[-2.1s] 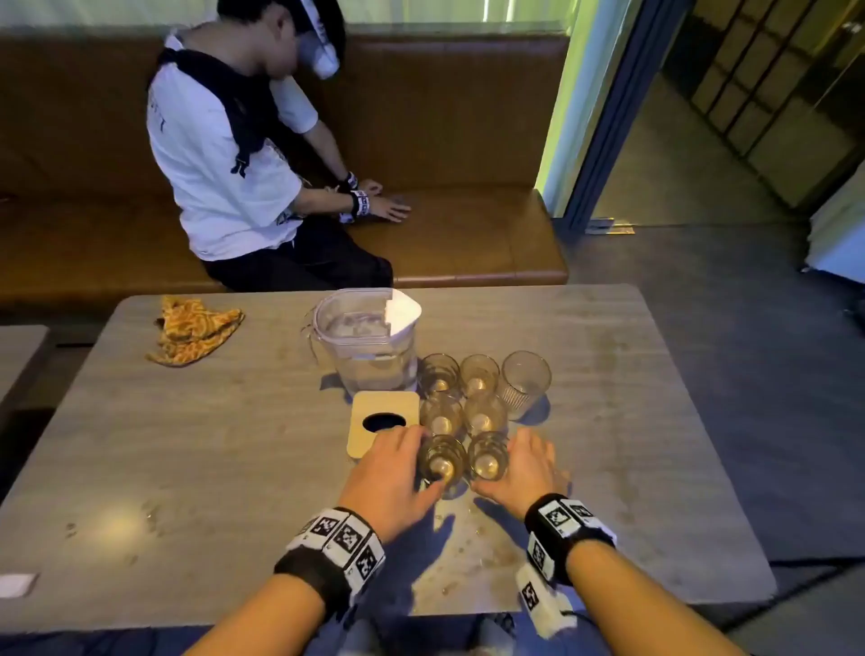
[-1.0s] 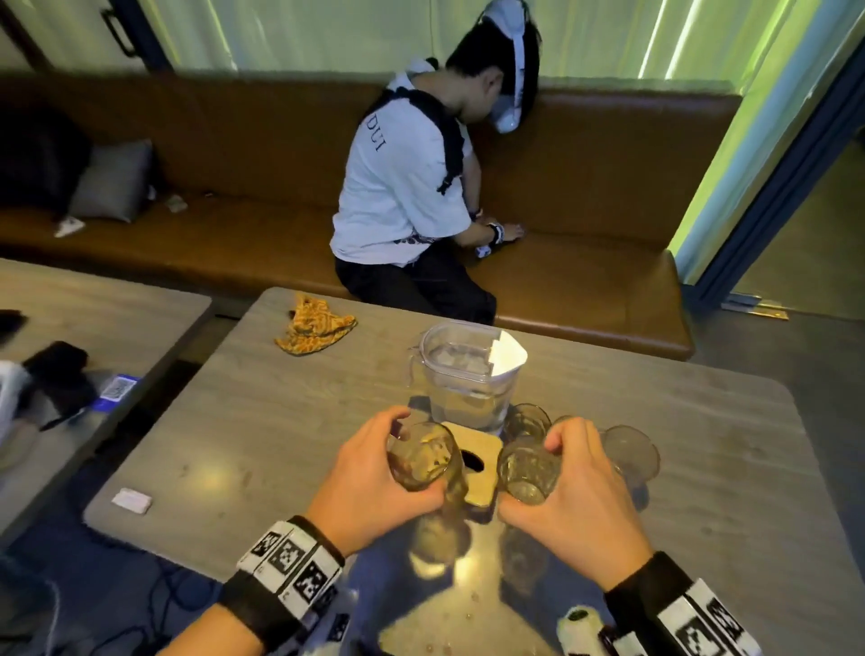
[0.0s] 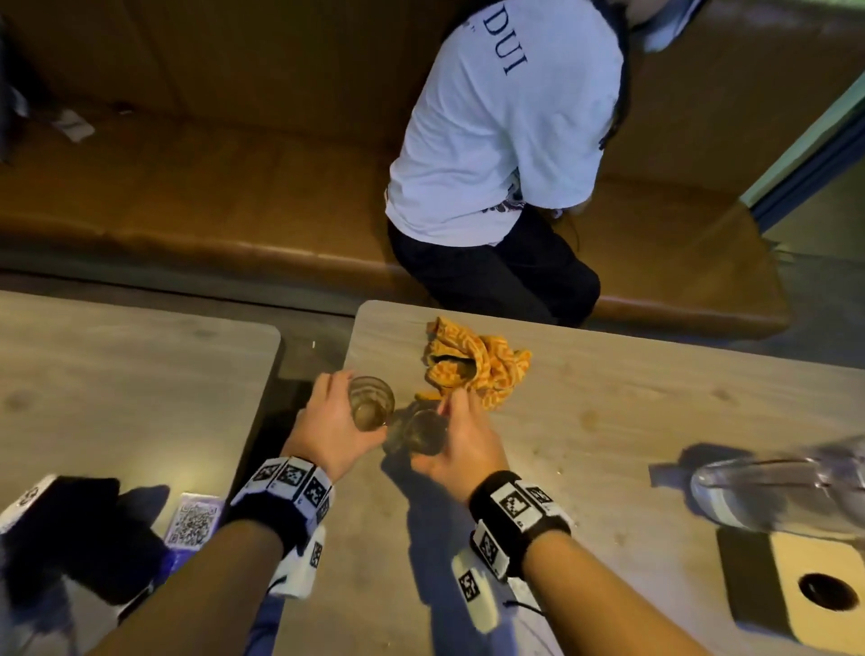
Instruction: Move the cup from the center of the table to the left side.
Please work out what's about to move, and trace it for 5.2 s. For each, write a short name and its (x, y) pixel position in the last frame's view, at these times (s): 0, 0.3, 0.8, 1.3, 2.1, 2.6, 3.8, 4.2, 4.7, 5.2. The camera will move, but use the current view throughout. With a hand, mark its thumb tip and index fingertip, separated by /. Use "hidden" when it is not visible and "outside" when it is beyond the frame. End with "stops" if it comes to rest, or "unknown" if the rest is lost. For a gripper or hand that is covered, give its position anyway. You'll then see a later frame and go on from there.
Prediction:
small clear glass: (369, 403) (368, 401) (370, 381) stops
small clear glass: (424, 427) (411, 415) (421, 390) stops
small clear glass: outside outside outside outside outside outside (844, 605) (355, 487) (355, 468) (352, 457)
small clear glass: outside outside outside outside outside outside outside (526, 519) (411, 478) (410, 466)
left hand: (389, 427)/(355, 376) (383, 429)/(360, 372) (374, 399)/(356, 351) (381, 420)/(355, 356) outside outside outside (390, 521)/(351, 464) (377, 496)/(355, 441) (346, 487)/(334, 441)
right hand: (410, 461)/(439, 420) (397, 445)/(420, 401) (405, 412)/(430, 369) (409, 425)/(432, 367) outside outside outside (518, 579)/(552, 573) (404, 517)/(414, 512) (394, 497)/(433, 459)

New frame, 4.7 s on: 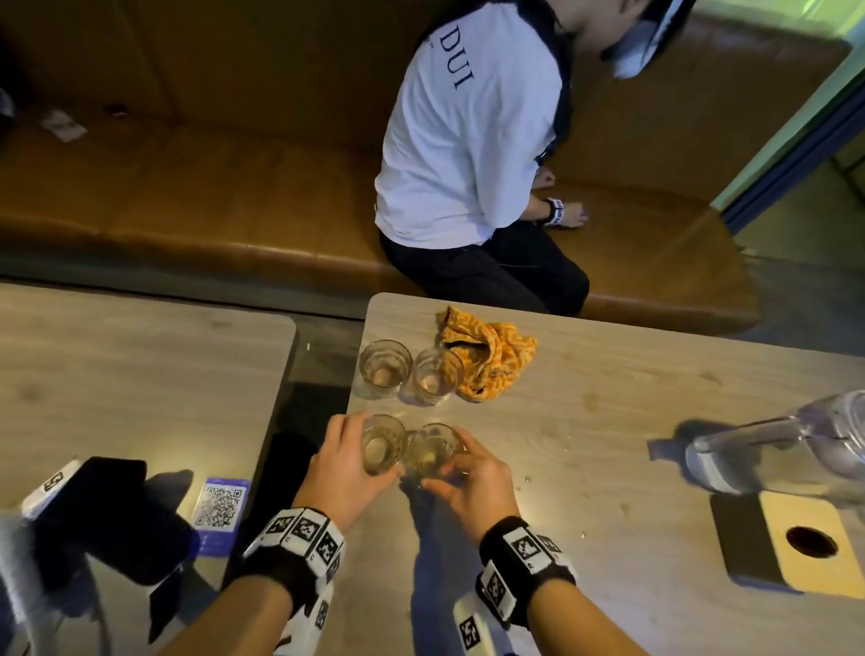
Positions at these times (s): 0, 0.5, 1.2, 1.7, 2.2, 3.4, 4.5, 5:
small clear glass: (380, 444) (376, 434) (380, 420) stops
small clear glass: (432, 453) (431, 441) (434, 426) stops
small dark-tinted glass: (832, 479) (832, 479) (832, 479) (832, 479) (832, 479) (824, 456) (651, 552) (396, 497)
small clear glass: outside outside outside outside outside outside (792, 506) (467, 527)
left hand: (403, 469)/(379, 419) (371, 462)/(357, 420) (374, 447)/(360, 404) (458, 471)/(454, 427) outside (847, 485)/(846, 448) (690, 631)/(658, 503) (405, 533)/(400, 457)
right hand: (428, 488)/(438, 483) (418, 470)/(454, 433) (424, 454)/(455, 419) (499, 486)/(517, 431) outside outside (771, 586)/(818, 467) (465, 586)/(470, 487)

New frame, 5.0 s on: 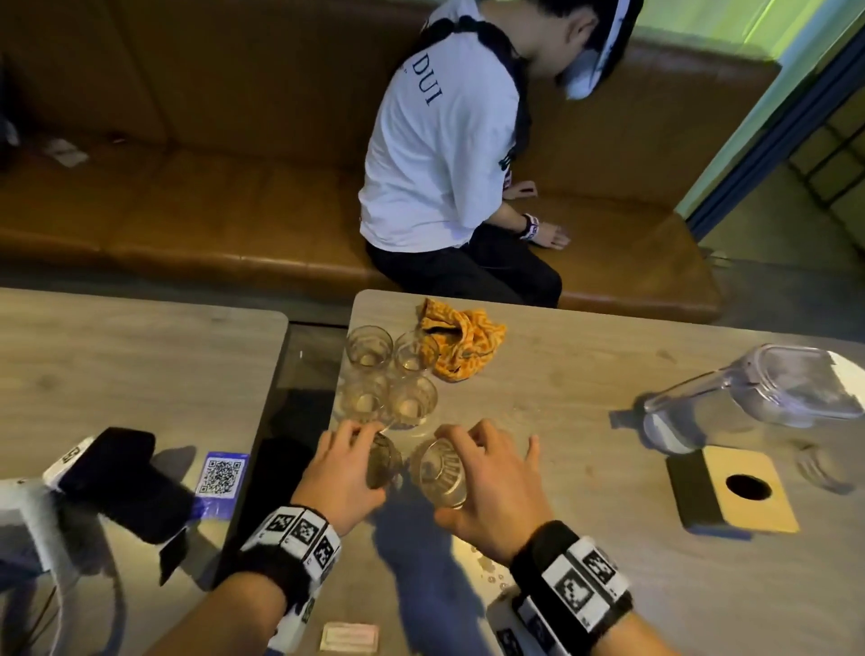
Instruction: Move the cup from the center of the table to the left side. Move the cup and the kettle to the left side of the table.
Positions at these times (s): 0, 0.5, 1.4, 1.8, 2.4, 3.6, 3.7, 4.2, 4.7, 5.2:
small dark-tinted glass: (380, 460) (363, 460) (359, 439) stops
small clear glass: (439, 472) (418, 478) (411, 448) stops
tall ribbed glass: (831, 464) (831, 464) (831, 464) (831, 464) (831, 464) (831, 464) (831, 464) (831, 464) (834, 453) outside
tissue box with wooden lid: (737, 490) (737, 490) (737, 490) (737, 490) (737, 490) (737, 490) (737, 490) (763, 505) stops
left hand: (387, 487)/(382, 423) (377, 491)/(364, 423) (362, 457)/(345, 416) (366, 458)/(341, 408) (373, 379)/(356, 337) (768, 525)/(775, 473) (781, 515)/(775, 468) (772, 544)/(757, 499) outside outside
right hand: (435, 514)/(439, 434) (409, 510)/(419, 445) (408, 467)/(429, 417) (403, 466)/(430, 416) (407, 388)/(430, 343) (808, 531)/(825, 501) (821, 523)/(838, 494) (813, 522)/(818, 493) outside outside

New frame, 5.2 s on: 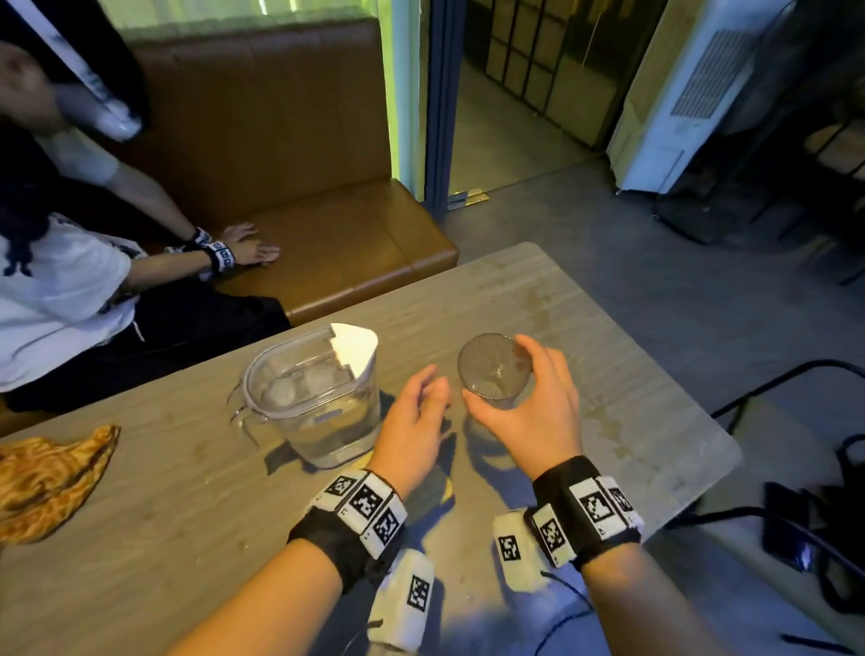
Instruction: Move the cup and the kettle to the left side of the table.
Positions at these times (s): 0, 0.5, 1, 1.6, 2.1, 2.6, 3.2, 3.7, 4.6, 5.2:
tall ribbed glass: (493, 376) outside outside outside outside outside stops
clear plastic pitcher with white spout: (316, 395) (316, 395) (316, 395) (316, 395) (316, 395) (316, 395) (316, 395) (326, 388) (317, 372) (300, 371)
left hand: (442, 383)/(436, 365) (20, 649)/(82, 624) outside outside outside outside (89, 587)/(94, 517) (270, 409)/(252, 363) (274, 318)/(276, 303) (273, 327)/(280, 319)
right hand: (467, 398)/(512, 338) outside outside outside outside outside (229, 487)/(276, 416) (325, 372)/(357, 338) (245, 430)/(336, 343) (212, 424)/(314, 334)

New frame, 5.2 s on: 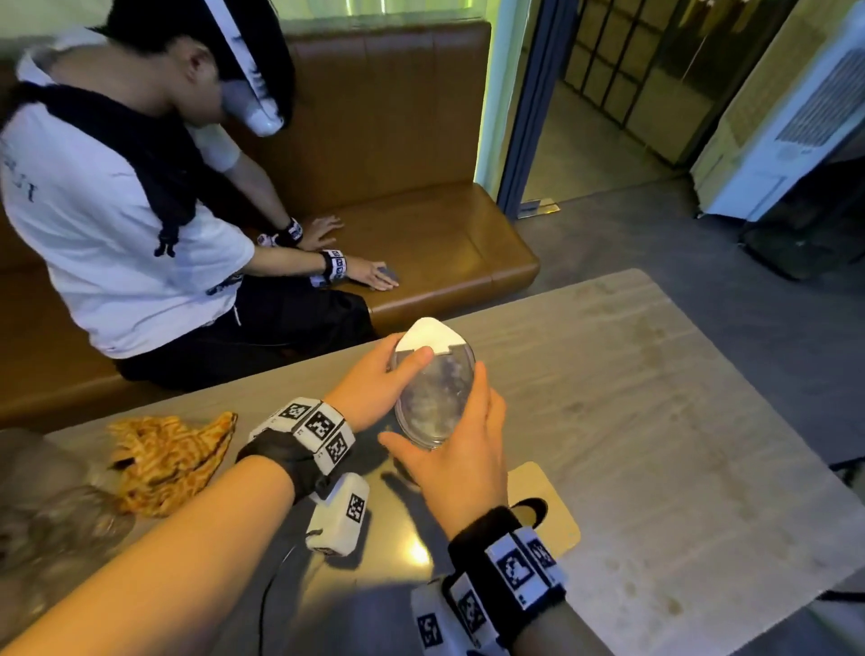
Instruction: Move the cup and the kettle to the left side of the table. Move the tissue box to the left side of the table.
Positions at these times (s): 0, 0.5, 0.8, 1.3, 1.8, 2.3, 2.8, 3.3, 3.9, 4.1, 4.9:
clear plastic pitcher with white spout: (431, 390) (381, 414) (217, 570) outside outside outside outside outside outside outside outside
left hand: (431, 348)/(428, 338) (317, 431)/(320, 384) outside outside outside outside outside outside outside outside (475, 564)/(463, 522)
right hand: (377, 446)/(476, 362) (354, 529)/(392, 388) outside/(56, 623) outside outside outside outside outside outside outside (571, 529)/(590, 517)

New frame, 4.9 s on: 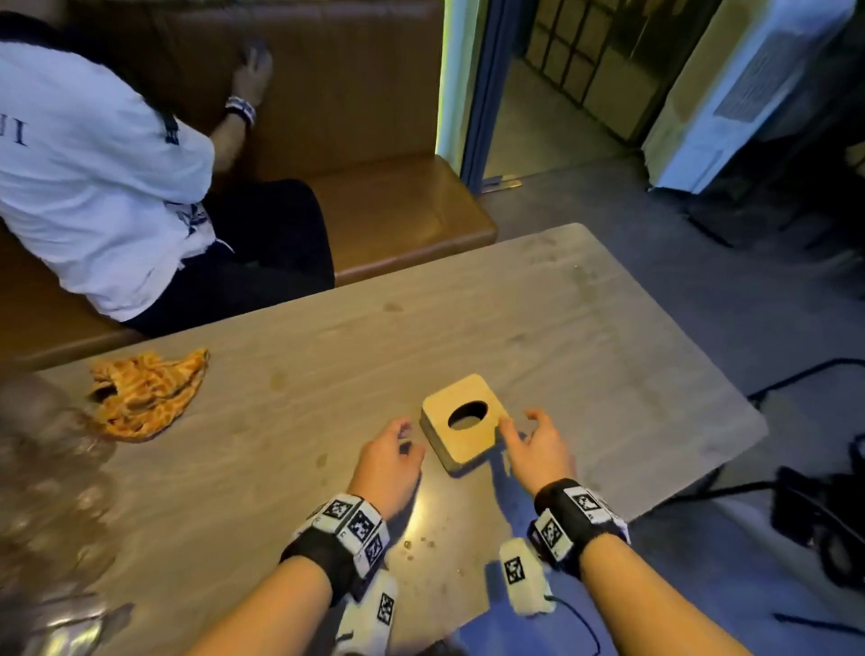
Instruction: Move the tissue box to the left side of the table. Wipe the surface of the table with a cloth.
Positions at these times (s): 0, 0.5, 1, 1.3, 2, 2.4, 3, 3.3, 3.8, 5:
tissue box with wooden lid: (464, 421) (458, 411) (295, 653) outside outside outside outside outside outside outside
orange patterned cloth: (149, 392) (149, 392) (149, 392) (149, 392) (149, 392) (149, 392) (149, 392) (149, 392) (149, 392) (104, 403)
left hand: (421, 443)/(413, 417) (436, 422)/(412, 398) outside/(207, 594) outside outside outside outside outside outside outside
right hand: (503, 417)/(522, 413) (469, 406)/(481, 413) (271, 646)/(278, 522) outside outside outside outside outside outside (80, 400)/(102, 384)

